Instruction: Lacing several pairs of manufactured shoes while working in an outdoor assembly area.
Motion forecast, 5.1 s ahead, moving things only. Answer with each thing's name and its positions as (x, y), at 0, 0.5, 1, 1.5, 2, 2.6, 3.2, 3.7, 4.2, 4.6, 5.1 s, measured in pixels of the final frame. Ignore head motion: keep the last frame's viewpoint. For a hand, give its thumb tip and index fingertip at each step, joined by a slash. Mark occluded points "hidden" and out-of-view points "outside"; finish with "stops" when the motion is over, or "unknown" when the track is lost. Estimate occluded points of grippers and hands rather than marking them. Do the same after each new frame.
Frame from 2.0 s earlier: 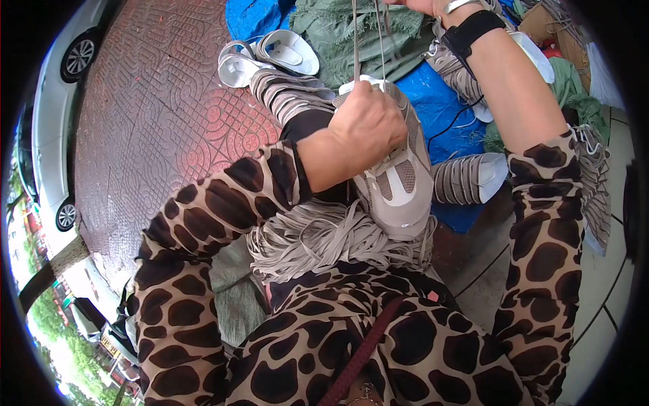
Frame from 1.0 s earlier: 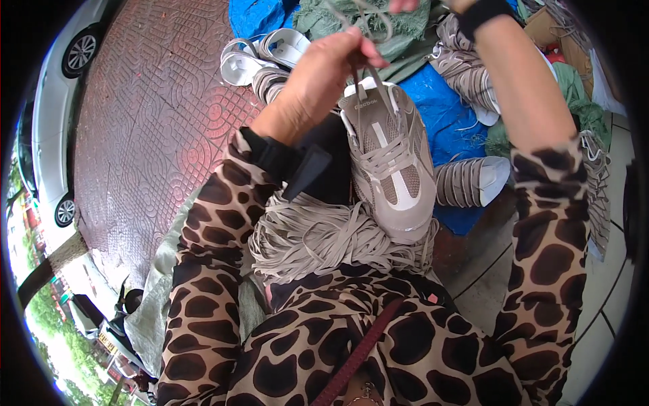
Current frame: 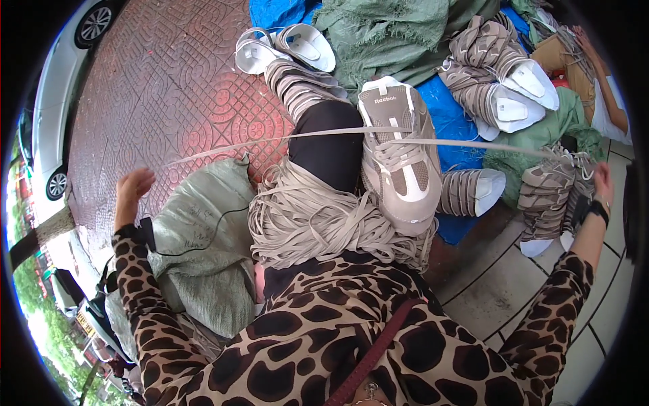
taupe and white sneaker upper: (401, 157) (401, 157) (406, 156) (407, 156) (408, 155) (399, 162) (407, 152) (404, 153) (412, 156) stops
flat beige shoelace: (393, 137) (396, 135) (400, 136) (403, 139) (409, 139) (403, 146) (401, 125) (385, 119) (419, 124) (412, 132) (400, 138)
left hand: (135, 166)/(141, 164) (248, 96)/(247, 89) (366, 139)/(362, 141) (371, 144)/(368, 144) (382, 140)/(375, 141) (387, 141)/(380, 136) (402, 12)/(394, 3) outside (392, 137)/(385, 128) (393, 142)/(387, 138) (377, 137)/(374, 117)
right hand: (591, 164)/(592, 156) (481, 125)/(471, 108) (433, 125)/(424, 111) (432, 130)/(427, 119) (435, 127)/(426, 113) (430, 134)/(437, 134) (394, 8)/(392, 13) (405, 5)/(398, 15) outside/(426, 3) outside/(429, 5) (422, 5)/(421, 12)

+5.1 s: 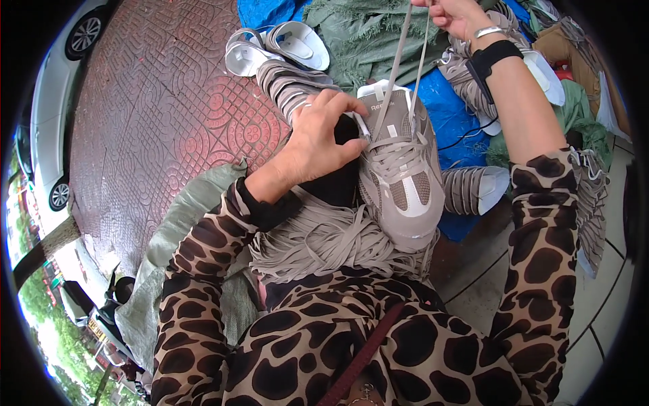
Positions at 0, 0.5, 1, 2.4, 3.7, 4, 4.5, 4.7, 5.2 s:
taupe and white sneaker upper: (400, 167) (405, 173) (389, 166) (383, 153) (389, 175) (389, 175) (389, 175) (389, 175) (389, 167)
flat beige shoelace: (391, 140) (384, 85) (377, 139) (376, 127) (381, 163) (377, 147) (378, 159) (381, 147) (379, 146)
left hand: (354, 151)/(349, 129) (396, 177)/(406, 158) (370, 109)/(367, 112) (419, 234)/(442, 195) (420, 139)/(399, 151) (328, 153)/(325, 155) (370, 78)/(371, 63) (377, 107)/(373, 113) (366, 129)/(357, 125)
right hand: outside outside outside outside (467, 100)/(441, 78) (428, 148)/(431, 169) (367, 122)/(380, 142) (381, 112)/(390, 133) (398, 129)/(386, 130)

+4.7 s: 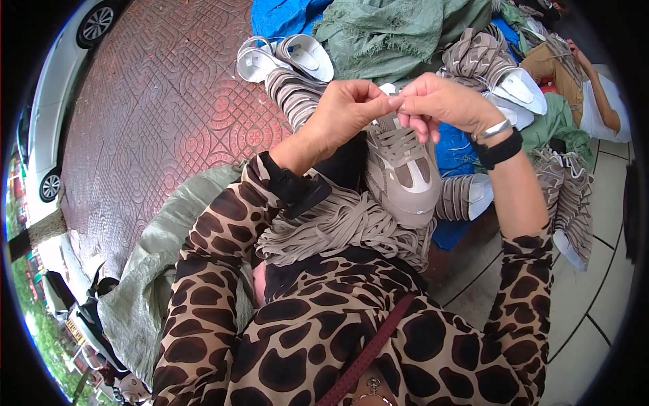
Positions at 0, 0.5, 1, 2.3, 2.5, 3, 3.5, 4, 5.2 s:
taupe and white sneaker upper: (403, 160) (399, 162) (398, 158) (389, 151) (399, 158) (398, 155) (398, 155) (398, 155) (400, 160)
flat beige shoelace: (398, 137) (391, 142) (392, 138) (388, 122) (407, 135) (394, 131) (355, 81) (394, 117) (396, 140)
left hand: (397, 101)/(391, 109) (380, 127)/(371, 124) (389, 123)/(382, 124) (381, 76)/(402, 65) (401, 90)/(420, 92) (312, 77)/(295, 78) (278, 86)/(266, 110) (323, 113)/(318, 127) (383, 127)/(379, 120)
right hand: (400, 106)/(406, 126) (410, 126)/(398, 129) (418, 128)/(404, 125) (526, 163)/(526, 150) (556, 221)/(559, 216) (489, 136)/(486, 129) (407, 72)/(384, 64) (496, 133)/(489, 116) (406, 119)/(408, 117)

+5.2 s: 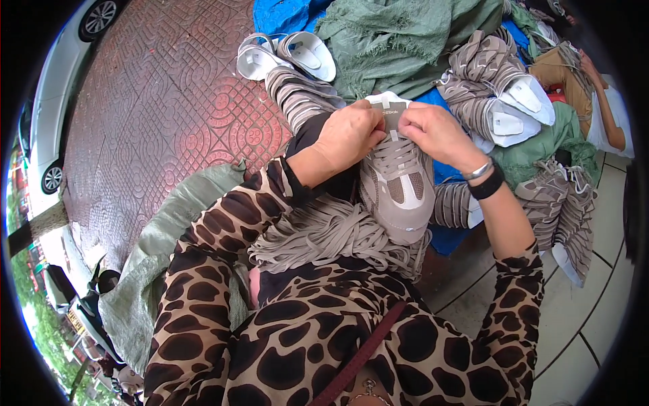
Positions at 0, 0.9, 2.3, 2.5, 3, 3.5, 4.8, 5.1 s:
flat beige shoelace: (393, 150) (390, 136) (398, 155) (397, 155) (394, 154) (388, 147) (389, 141) (395, 144)
left hand: (381, 136)/(377, 129) (157, 153)/(155, 147) (383, 134)/(357, 138) (377, 140)/(362, 147) (374, 138)/(362, 146) (348, 154)/(339, 174) (177, 167)/(181, 158) (331, 119)/(332, 112)
right hand: (405, 129)/(407, 127) (432, 155)/(436, 150) (425, 145)/(429, 144) (424, 149)/(427, 149) (420, 144)/(423, 141) (419, 140)/(421, 132) (540, 181)/(539, 176) (451, 131)/(449, 130)

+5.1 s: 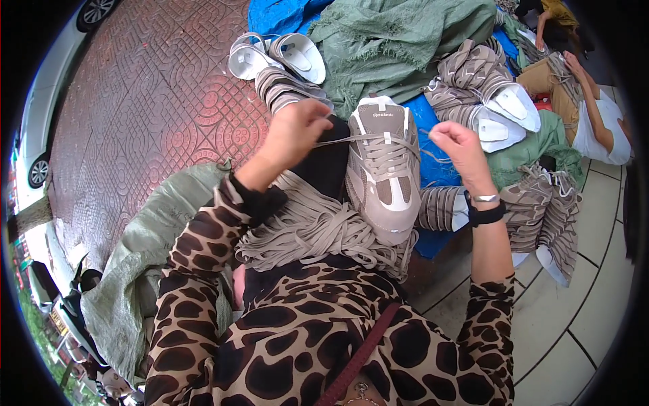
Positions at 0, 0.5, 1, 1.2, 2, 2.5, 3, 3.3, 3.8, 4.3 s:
flat beige shoelace: (383, 144) (381, 148) (385, 151) (383, 150) (380, 142) (383, 140) (379, 138) (384, 134) (384, 138) (399, 69)
left hand: (321, 117)/(322, 111) (348, 139)/(345, 139) (358, 146)/(352, 145) (360, 143)/(358, 139) (373, 95)/(370, 97) (405, 38)/(406, 46) (386, 28)/(371, 24) (374, 149)/(358, 143) (360, 137)/(356, 130) (395, 131)/(394, 123)
right hand: (439, 133)/(436, 133) (416, 139)/(419, 143) (412, 134)/(414, 136) (413, 131)/(416, 125) (396, 59)/(396, 63) (405, 5)/(402, 11) (408, 37)/(398, 43) (411, 32)/(400, 38) (408, 23)/(398, 32) (409, 25)/(397, 33)

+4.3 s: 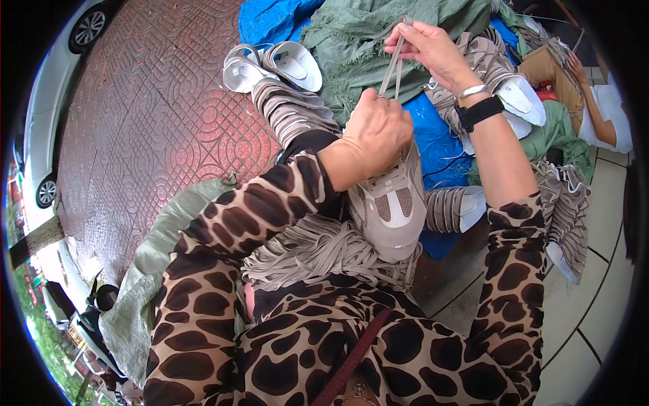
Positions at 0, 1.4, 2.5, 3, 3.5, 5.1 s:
flat beige shoelace: (393, 76) (381, 146) (382, 156) (381, 156) (382, 158) (389, 148)
left hand: (394, 142)/(392, 134) (244, 15)/(260, 9) (351, 141)/(347, 143) (342, 148)/(342, 155) (351, 154)/(345, 158) (398, 36)/(407, 46)
right hand: (400, 27)/(389, 36) (546, 100)/(542, 97) (417, 135)/(417, 137) (414, 138)/(414, 140) (410, 136)/(414, 137) (418, 6)/(408, 7)

